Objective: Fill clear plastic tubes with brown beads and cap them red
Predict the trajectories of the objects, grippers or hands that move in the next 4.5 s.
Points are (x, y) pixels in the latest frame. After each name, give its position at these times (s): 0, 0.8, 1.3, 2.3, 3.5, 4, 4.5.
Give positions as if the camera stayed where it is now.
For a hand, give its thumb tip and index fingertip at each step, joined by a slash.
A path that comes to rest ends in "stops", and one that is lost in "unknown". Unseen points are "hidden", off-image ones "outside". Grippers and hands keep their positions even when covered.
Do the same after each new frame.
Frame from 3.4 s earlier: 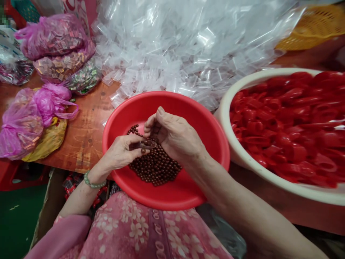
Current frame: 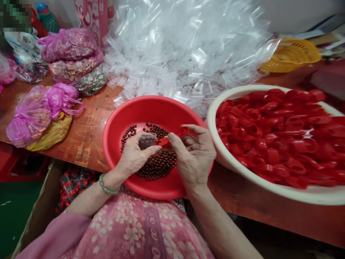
clear plastic tube: (147, 142) (147, 146) (154, 153) (152, 154) (152, 162) (94, 189) hidden
red plastic cap: (163, 142) (160, 150) (163, 140) (156, 147) (152, 152) (97, 184) hidden
left hand: (166, 148)/(156, 140) (161, 154)/(158, 144) (173, 165)/(167, 158) (167, 164)/(154, 164) (152, 139)/(156, 159) (100, 176)/(101, 190) (88, 164)/(94, 164)
right hand: (169, 134)/(182, 129) (162, 156)/(153, 142) (163, 144)/(162, 136) (160, 151)/(153, 144) (143, 169)/(144, 145) (134, 155)/(131, 141) (127, 139)/(133, 135)

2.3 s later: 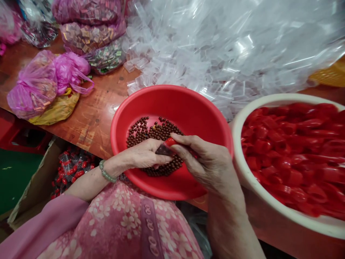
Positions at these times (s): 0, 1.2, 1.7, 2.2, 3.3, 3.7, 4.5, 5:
clear plastic tube: (163, 150) (163, 159) (94, 174) hidden hidden hidden hidden hidden
red plastic cap: (171, 143) (166, 148) (97, 169) hidden hidden hidden hidden hidden
clear plastic tube: hidden hidden hidden hidden hidden hidden (108, 111) (162, 126)
handful of brown beads: hidden hidden hidden hidden (147, 143) (145, 143) (162, 136) (187, 124)
left hand: (180, 164)/(164, 160) (167, 134)/(169, 157) (102, 162)/(101, 175) (90, 147)/(95, 148) (116, 137)/(118, 136) unknown
right hand: (174, 148)/(168, 139) (150, 164)/(161, 138) (141, 146)/(140, 132) (133, 128)/(141, 125) (141, 132)/(143, 144) (138, 132)/(140, 144) (156, 120)/(155, 134) (199, 95)/(185, 116)

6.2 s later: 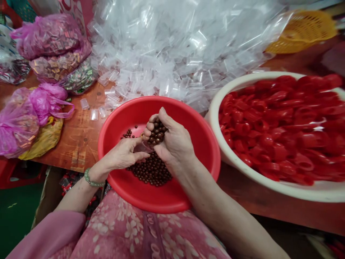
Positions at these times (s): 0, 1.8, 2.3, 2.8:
clear plastic tube: (143, 147) (134, 137) (140, 139) (141, 136)
left hand: (151, 155)/(149, 155) (146, 148)/(147, 140) (148, 154)/(153, 134) (154, 148)/(153, 140)
right hand: (165, 99)/(154, 120) (224, 135)/(222, 134) (219, 146)/(224, 144) unknown

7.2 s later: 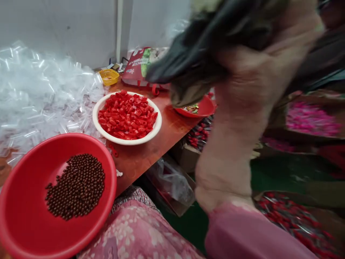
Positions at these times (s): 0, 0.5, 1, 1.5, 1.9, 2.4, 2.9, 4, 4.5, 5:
clear plastic tube: hidden hidden (9, 250) (32, 228) (41, 210) (44, 214) (38, 217) (43, 213) (47, 197) (46, 196)
red plastic cap: hidden hidden (32, 228) (47, 212) (35, 198) (32, 212) (34, 208) (38, 200) (42, 186) (40, 186)
dark greenish cloth: (216, 47) (170, 125) hidden hidden hidden hidden hidden hidden hidden hidden
right hand: (206, 37)/(223, 16) (158, 124)/(159, 122) (73, 199)/(60, 187) (47, 217)/(40, 217) (37, 203)/(29, 196) (37, 210)/(22, 213) (37, 211)/(29, 209) (41, 223)/(26, 199) (48, 205)/(34, 185) (50, 204)/(27, 188)

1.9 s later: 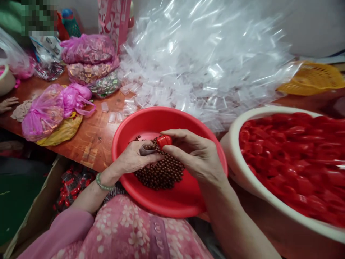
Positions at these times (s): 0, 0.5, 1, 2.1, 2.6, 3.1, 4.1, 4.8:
clear plastic tube: (149, 150) (145, 153) (145, 152) (146, 152) (157, 145) (152, 141) (95, 172) hidden
red plastic cap: (164, 141) (150, 146) (150, 144) (149, 140) (160, 133) (154, 130) (96, 162) hidden
left hand: (171, 159)/(160, 156) (164, 163)/(150, 164) (166, 168)/(148, 167) (144, 125)/(152, 154) (140, 125)/(160, 149) (125, 122)/(140, 136) (92, 158)/(105, 170) (106, 116)/(109, 111)
right hand: (162, 146)/(162, 135) (152, 149)/(145, 141) (149, 148)/(145, 141) (138, 155)/(144, 131) (149, 149)/(157, 128) (146, 148)/(148, 124) (139, 165)/(135, 140) (152, 158)/(147, 152)

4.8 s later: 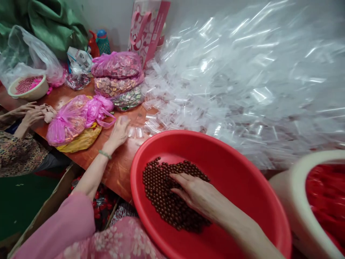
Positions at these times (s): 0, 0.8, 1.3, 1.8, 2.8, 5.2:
clear plastic tube: hidden hidden (119, 136) (173, 183) (184, 185) (205, 199)
left hand: (127, 129)/(130, 124) (141, 144)/(145, 141) (129, 139)/(125, 135) (180, 195)/(179, 177) (188, 193)/(184, 182) (230, 232)/(224, 196)
right hand: (174, 185)/(168, 177) (177, 167)/(187, 163) (164, 211)/(165, 210) (221, 149)/(201, 160) (221, 161)/(209, 167) outside

